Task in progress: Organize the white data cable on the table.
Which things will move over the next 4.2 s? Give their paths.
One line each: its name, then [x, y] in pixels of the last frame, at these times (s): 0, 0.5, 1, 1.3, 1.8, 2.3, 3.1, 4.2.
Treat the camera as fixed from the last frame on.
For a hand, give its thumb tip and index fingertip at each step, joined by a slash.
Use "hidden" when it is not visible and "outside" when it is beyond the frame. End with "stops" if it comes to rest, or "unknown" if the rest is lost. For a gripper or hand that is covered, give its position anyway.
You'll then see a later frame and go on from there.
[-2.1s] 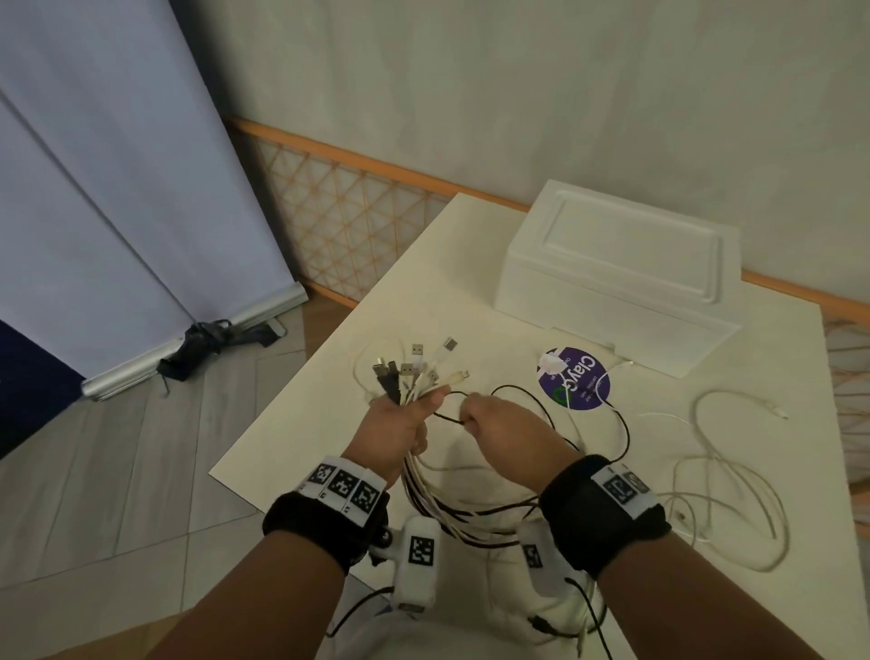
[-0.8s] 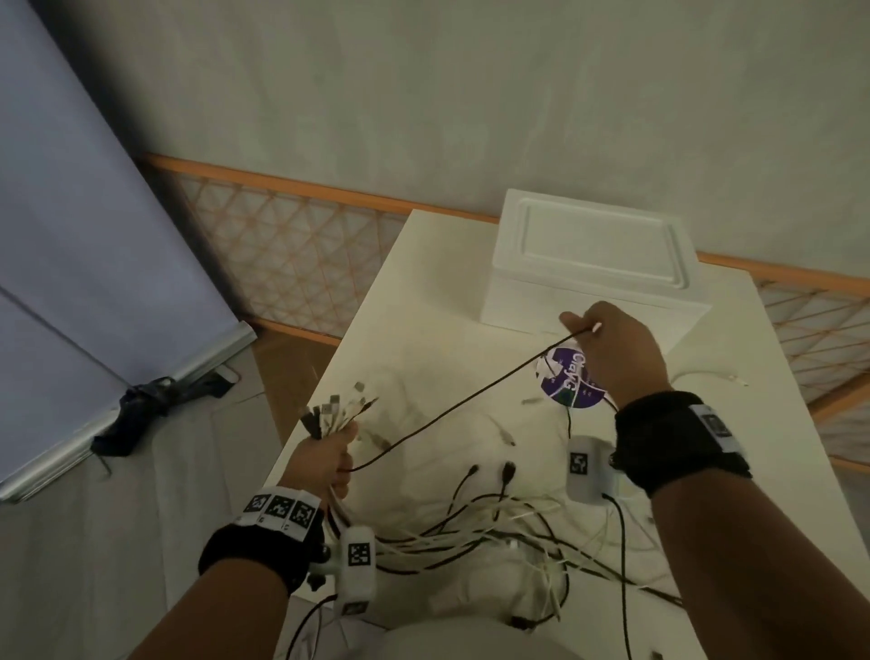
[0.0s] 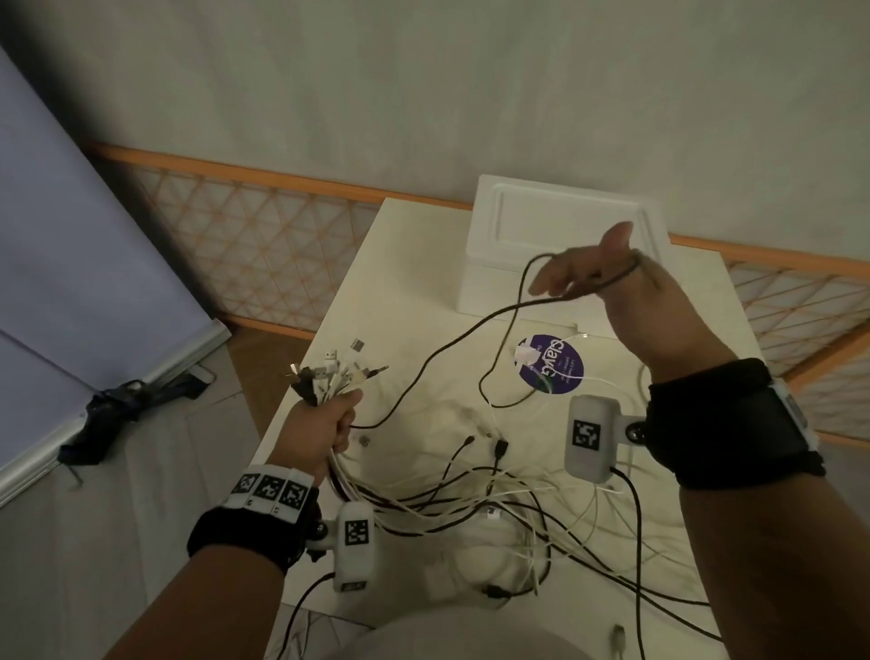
bundle of white and black cables: [344, 483] [358, 471] [362, 478] [370, 489] [382, 493] [360, 498] [417, 467] [346, 525]
thin black cable: [551, 299] [660, 269] [692, 317] hidden hidden hidden hidden hidden
short white data cable: hidden [467, 371] [467, 371] [467, 371] [467, 371] [459, 363] [423, 410] [420, 419]
left hand: [358, 393]/[346, 406] [371, 377]/[369, 393] [350, 381]/[351, 395] [357, 383]/[353, 401] [292, 417]/[299, 447] [334, 410]/[342, 430] [406, 380]/[422, 392] [318, 439]/[329, 450]
right hand: [625, 234]/[532, 291] [677, 175]/[734, 98] [775, 238]/[829, 190] [525, 453]/[520, 352] [508, 527]/[512, 527] [512, 418]/[505, 412] [428, 417]/[423, 412] [467, 415]/[466, 408]

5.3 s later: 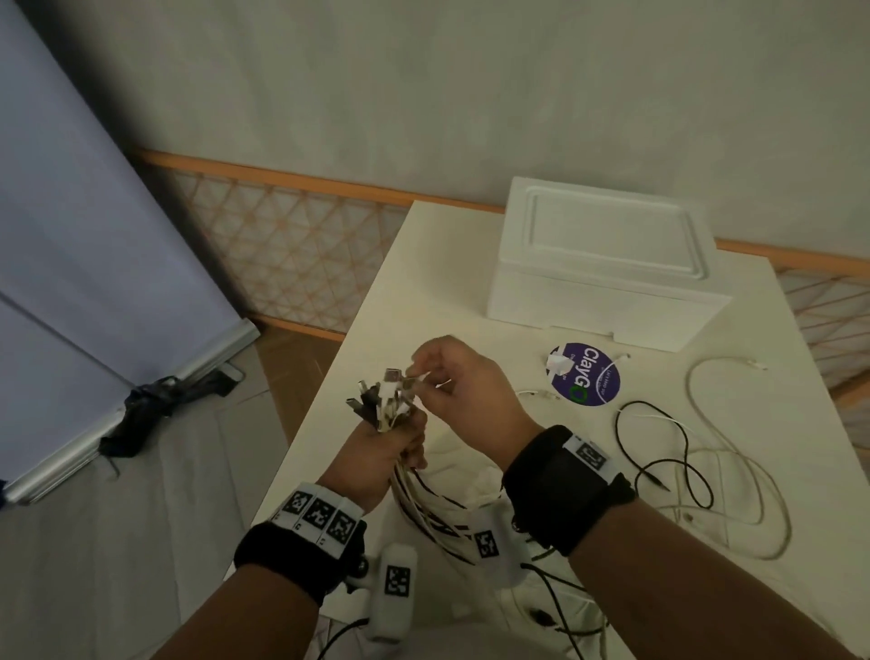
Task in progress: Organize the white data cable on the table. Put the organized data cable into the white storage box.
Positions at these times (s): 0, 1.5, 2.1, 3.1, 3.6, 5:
bundle of white and black cables: [408, 483] [422, 465] [433, 466] [450, 451] [472, 449] [574, 464]
left hand: [430, 415]/[425, 425] [433, 380]/[419, 401] [431, 371]/[440, 380] [444, 349]/[433, 388] [357, 352]/[359, 385] [617, 457]/[614, 450]
right hand: [419, 384]/[416, 362] [596, 390]/[590, 385] [489, 427]/[490, 421] [449, 491]/[460, 409] [625, 504]/[627, 492] [573, 353]/[544, 382]

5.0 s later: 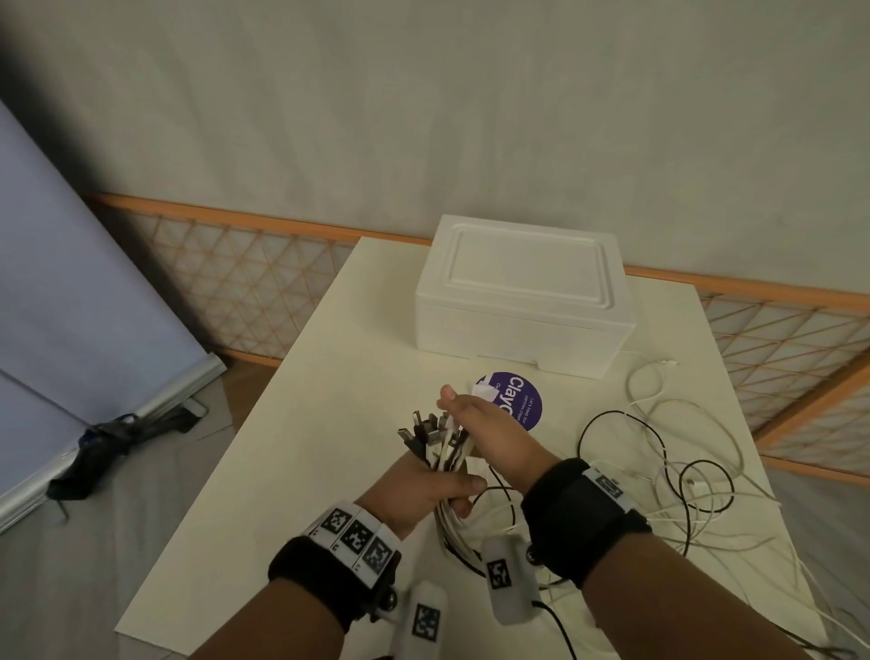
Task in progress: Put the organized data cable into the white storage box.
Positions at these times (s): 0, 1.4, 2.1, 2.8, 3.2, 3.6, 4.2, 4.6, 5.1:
bundle of white and black cables: [446, 497] [449, 524] [431, 433] [417, 435] [429, 437] [427, 423] [428, 422] [434, 422] [425, 431]
left hand: [487, 488]/[480, 482] [477, 495]/[481, 480] [457, 420]/[461, 404] [415, 379]/[425, 370] [412, 406]/[438, 404] [433, 422]/[446, 394] [440, 441]/[437, 436] [439, 437]/[439, 436] [416, 409]/[420, 410]
right hand: [442, 387]/[436, 414] [401, 443]/[390, 437] [434, 475]/[422, 403] [416, 461]/[420, 445] [426, 466]/[435, 465] [424, 448]/[428, 445] [425, 446]/[421, 431] [435, 436]/[434, 426] [424, 442]/[430, 427]

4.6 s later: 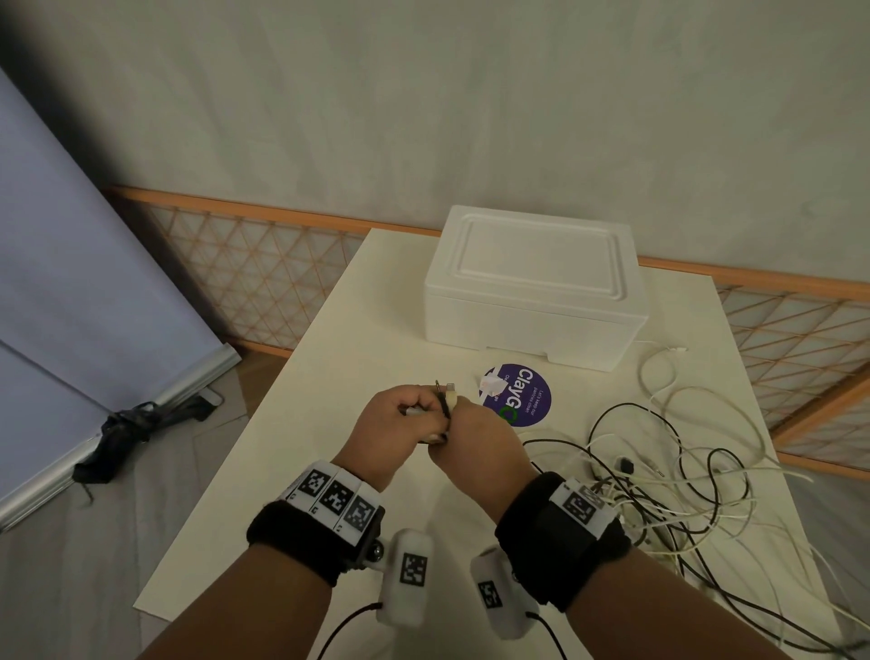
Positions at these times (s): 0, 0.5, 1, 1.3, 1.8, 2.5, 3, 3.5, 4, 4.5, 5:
bundle of white and black cables: [440, 412] [431, 421] [421, 426] [420, 395] [402, 396] [392, 491] [386, 455] [376, 451] [383, 477] [396, 482] [395, 458]
left hand: [444, 427]/[444, 426] [422, 399]/[426, 400] [432, 389]/[441, 375] [398, 423]/[388, 363] [409, 424]/[421, 404] [405, 423]/[402, 433] [411, 428]/[412, 416] [410, 433]/[405, 420] [402, 419]/[405, 440] [412, 425]/[415, 427] [427, 427]/[422, 425]
right hand: [441, 426]/[441, 416] [430, 431]/[436, 417] [418, 423]/[416, 411] [397, 422]/[402, 410] [341, 421]/[376, 392] [352, 383]/[350, 383] [352, 347]/[349, 332] [362, 305]/[365, 299] [327, 394]/[329, 402] [341, 368]/[343, 355] [376, 332]/[340, 351]

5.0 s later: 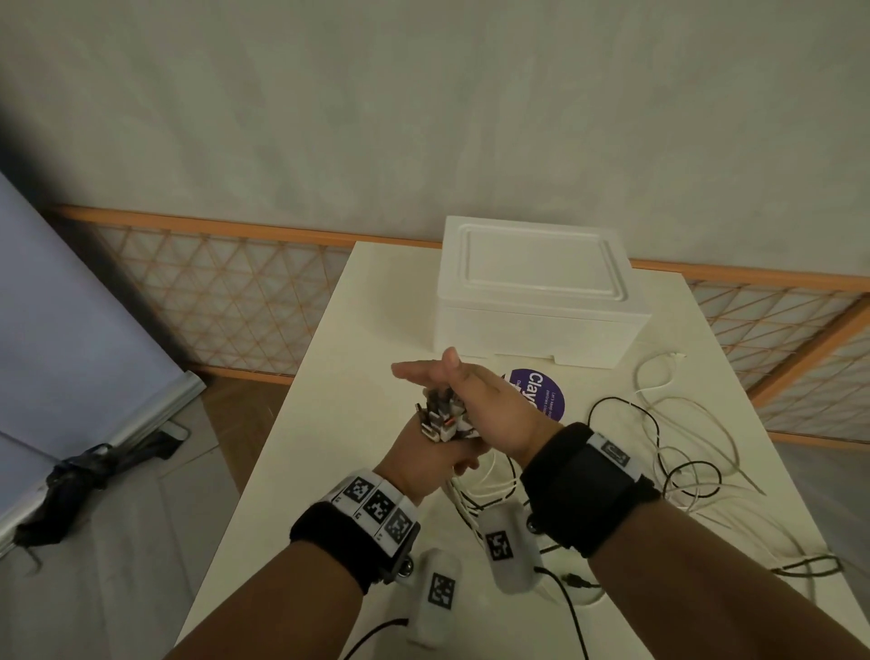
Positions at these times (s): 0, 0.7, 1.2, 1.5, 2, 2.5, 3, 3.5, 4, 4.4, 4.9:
bundle of white and black cables: [455, 476] [466, 502] [463, 504] [460, 474] [463, 470] [461, 476] [451, 453] [422, 374] [465, 420] [484, 384] [499, 353]
left hand: [481, 441]/[482, 440] [462, 434]/[477, 473] [476, 454]/[468, 431] [486, 435]/[486, 445] [503, 440]/[500, 430] [496, 446]/[486, 417] [476, 401]/[467, 399] [386, 306]/[384, 314] [481, 465]/[474, 347] [477, 389]/[477, 378] [388, 308]/[376, 322]
right hand: [443, 349]/[393, 371] [403, 419]/[387, 414] [390, 420]/[390, 407] [402, 352]/[408, 387] [413, 374]/[397, 357] [402, 376]/[384, 365] [426, 403]/[433, 344] [474, 411]/[490, 414] [461, 416]/[473, 421] [476, 395]/[481, 406] [639, 449]/[637, 422]

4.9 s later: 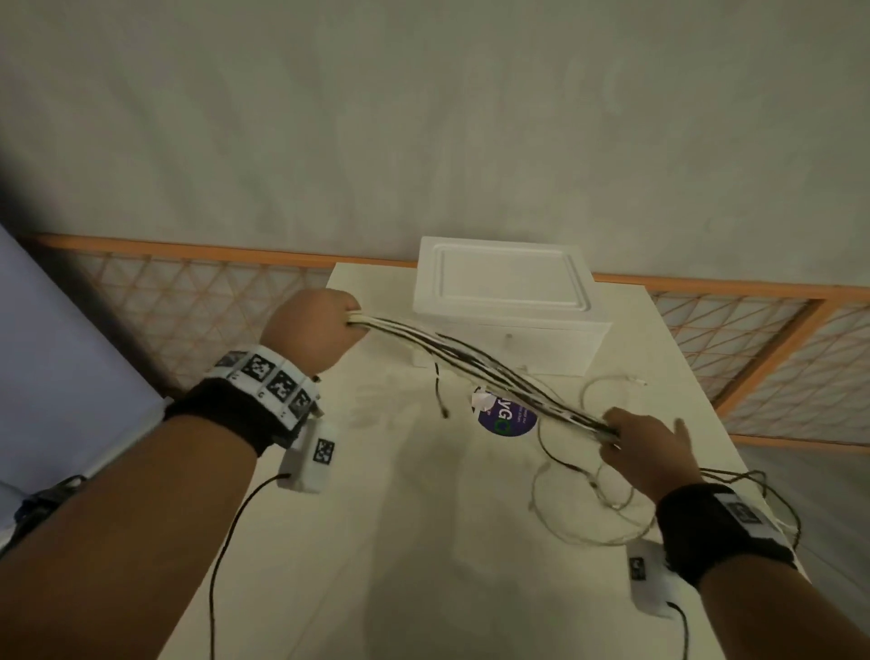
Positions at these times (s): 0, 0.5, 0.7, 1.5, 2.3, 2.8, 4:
bundle of white and black cables: [469, 361] [440, 357] [416, 371] [460, 408] [480, 318] [428, 299] [410, 278]
left hand: [363, 321]/[352, 335] [423, 356]/[400, 367] [422, 423]/[406, 362] [413, 385]/[404, 394] [434, 261]/[431, 275] [351, 239]/[342, 256] [283, 174]/[281, 199]
right hand: [603, 447]/[601, 422] [451, 376]/[458, 379] [433, 379]/[436, 372] [507, 450]/[508, 418] [502, 397]/[490, 406] [639, 499]/[632, 487] [682, 518]/[669, 471]

